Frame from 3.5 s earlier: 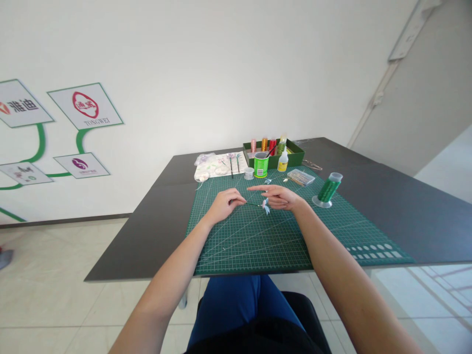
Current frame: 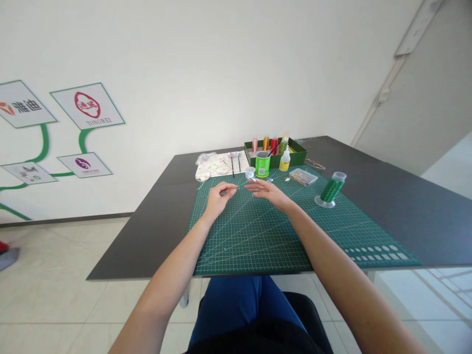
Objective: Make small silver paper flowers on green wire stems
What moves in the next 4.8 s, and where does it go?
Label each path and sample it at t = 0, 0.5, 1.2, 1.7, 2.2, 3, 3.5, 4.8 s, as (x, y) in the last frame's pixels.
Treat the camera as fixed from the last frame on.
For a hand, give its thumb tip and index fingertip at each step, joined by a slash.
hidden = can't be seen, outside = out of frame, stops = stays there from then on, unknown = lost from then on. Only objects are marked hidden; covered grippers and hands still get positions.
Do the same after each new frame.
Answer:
right hand: (252, 195)/(246, 182) (243, 200)/(237, 186) (240, 197)/(235, 193) (241, 195)/(238, 195) (241, 195)/(238, 195) (243, 194)/(240, 194) (243, 194)/(239, 195) (241, 198)/(236, 198)

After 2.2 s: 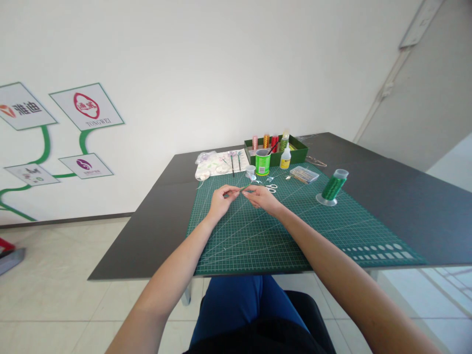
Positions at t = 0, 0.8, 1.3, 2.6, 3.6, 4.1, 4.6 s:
silver paper flower on green wire stem: (252, 180) (252, 179) (252, 179) (251, 179) (248, 184) (246, 191) (249, 187)

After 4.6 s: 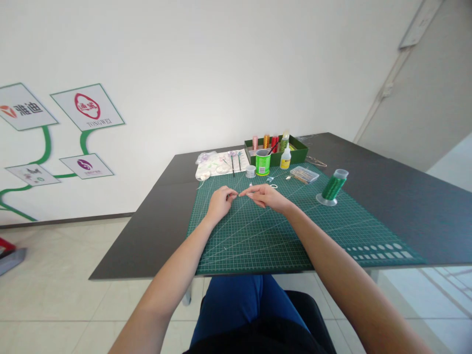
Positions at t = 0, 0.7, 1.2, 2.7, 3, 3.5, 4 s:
silver paper flower on green wire stem: (249, 187) (252, 193) (257, 197) (266, 203) (266, 200) (264, 191) (261, 188)
left hand: (235, 196)/(239, 196) (235, 198)/(239, 199) (239, 201)/(243, 202) (247, 204)/(249, 206) (247, 203)/(248, 204) (246, 199)/(247, 199) (245, 198)/(245, 197)
right hand: (246, 195)/(239, 198) (255, 184)/(248, 185) (260, 180)/(254, 180) (261, 180)/(255, 178) (260, 183)/(255, 182) (259, 186)/(254, 186) (258, 187)/(253, 188)

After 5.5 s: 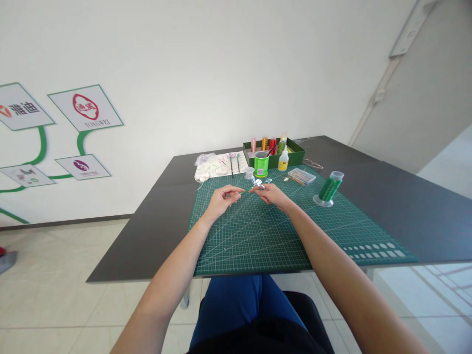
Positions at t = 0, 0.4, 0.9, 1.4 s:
silver paper flower on green wire stem: (257, 184) (257, 183) (256, 183) (249, 176)

